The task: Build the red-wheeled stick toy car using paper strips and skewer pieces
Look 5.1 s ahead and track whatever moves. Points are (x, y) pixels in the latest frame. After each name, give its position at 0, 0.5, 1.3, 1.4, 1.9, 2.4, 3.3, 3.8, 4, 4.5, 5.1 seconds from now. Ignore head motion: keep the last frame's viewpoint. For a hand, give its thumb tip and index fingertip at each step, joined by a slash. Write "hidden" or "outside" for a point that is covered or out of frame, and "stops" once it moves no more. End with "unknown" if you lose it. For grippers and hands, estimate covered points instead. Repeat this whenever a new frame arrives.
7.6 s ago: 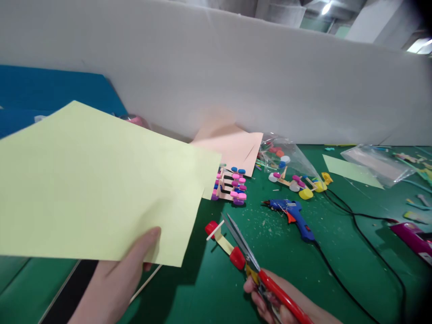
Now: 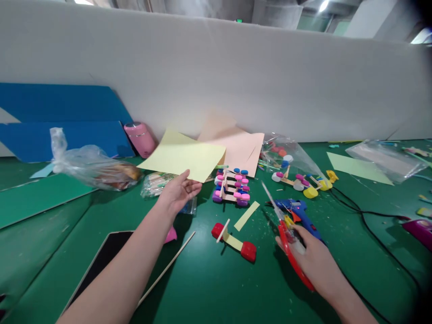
scissors with red and yellow handles: (285, 225) (286, 240) (291, 249) (291, 249) (291, 249) (299, 243) (282, 305) (280, 306) (279, 305) (291, 277) (287, 236)
pale yellow paper strip: (246, 216) (246, 216) (267, 218) (279, 266) (250, 269) (244, 265) (240, 266) (240, 267) (241, 266) (229, 278) (224, 277)
left hand: (190, 171)/(197, 175) (190, 231)/(190, 219) (225, 293)/(224, 276) (238, 292)/(232, 261) (250, 270)/(248, 284) (239, 270)/(238, 284) (235, 266)/(236, 278) (233, 265)/(232, 277) (234, 264)/(233, 278) (229, 263)/(229, 273) (226, 263)/(225, 272)
right hand: (280, 239)/(280, 230) (275, 233)/(269, 222) (261, 212)/(263, 217) (259, 229)/(262, 232) (288, 239)/(286, 238) (316, 267)/(307, 244) outside/(280, 300) outside/(279, 306) outside/(282, 314) (307, 312)/(288, 282) (265, 258)/(261, 245)

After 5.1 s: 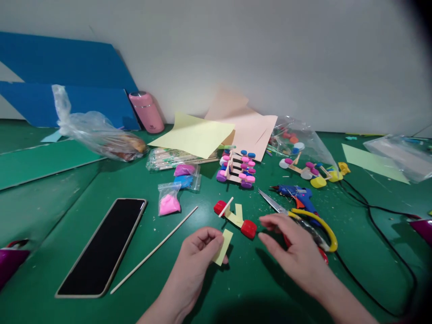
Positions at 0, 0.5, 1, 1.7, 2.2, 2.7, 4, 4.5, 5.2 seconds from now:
pale yellow paper strip: (223, 247) (214, 240) (204, 239) (209, 220) (214, 199) (213, 200) (215, 200) (218, 217) (217, 199)
short pale yellow paper offcut: (239, 212) (237, 211) (231, 217) (238, 216) (244, 215) stops
left hand: (226, 235)/(225, 243) (215, 229)/(215, 236) (206, 228)/(206, 234) (209, 216)/(206, 218) (212, 198)/(213, 195) (214, 212)/(216, 209) (218, 213)/(218, 215) (217, 213)/(221, 212) (212, 211)/(210, 197)
right hand: (265, 235)/(262, 224) (241, 212)/(238, 206) (235, 218)/(234, 209) (235, 210)/(231, 215) (215, 191)/(213, 196) (212, 192)/(213, 198) (214, 194)/(214, 198) (223, 225)/(216, 226) (227, 202)/(220, 200)

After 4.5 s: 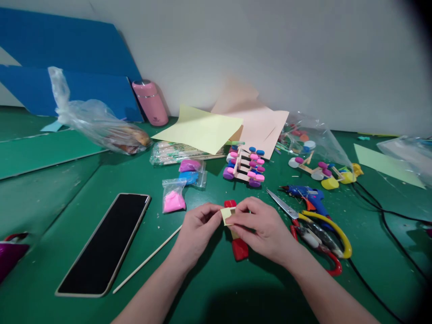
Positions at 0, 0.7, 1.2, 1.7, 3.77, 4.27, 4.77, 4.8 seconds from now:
scissors with red and yellow handles: (299, 220) (299, 220) (299, 220) (299, 220) (297, 212) (272, 258) stops
pale yellow paper strip: (228, 218) (228, 199) (238, 198) (240, 218) (269, 245) (238, 196) (248, 199) (248, 199)
left hand: (227, 213)/(230, 212) (221, 211)/(219, 196) (231, 214)/(233, 207) (236, 209)/(237, 225) (269, 253)/(267, 267) (243, 208)/(243, 221) (256, 209)/(256, 220) (256, 209)/(256, 220)
right hand: (233, 226)/(225, 227) (239, 203)/(232, 199) (245, 204)/(247, 205) (265, 235)/(260, 236) (269, 237)/(275, 220) (270, 284)/(264, 267) unknown

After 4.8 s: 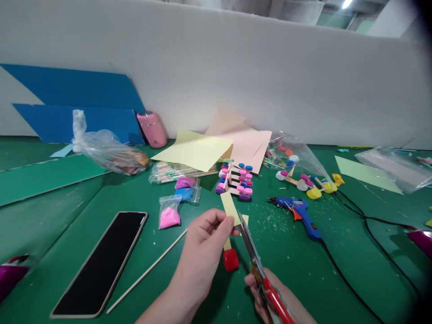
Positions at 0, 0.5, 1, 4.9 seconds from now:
scissors with red and yellow handles: (259, 270) (257, 269) (256, 268) (279, 253)
pale yellow paper strip: (230, 210) (230, 209) (230, 209) (245, 228)
left hand: (236, 217)/(236, 227) (235, 217)/(237, 227) (235, 217)/(235, 228) (248, 231)/(243, 249)
right hand: (253, 269)/(244, 286) (250, 268)/(244, 282) (246, 268)/(244, 283) (271, 270)/(268, 268)

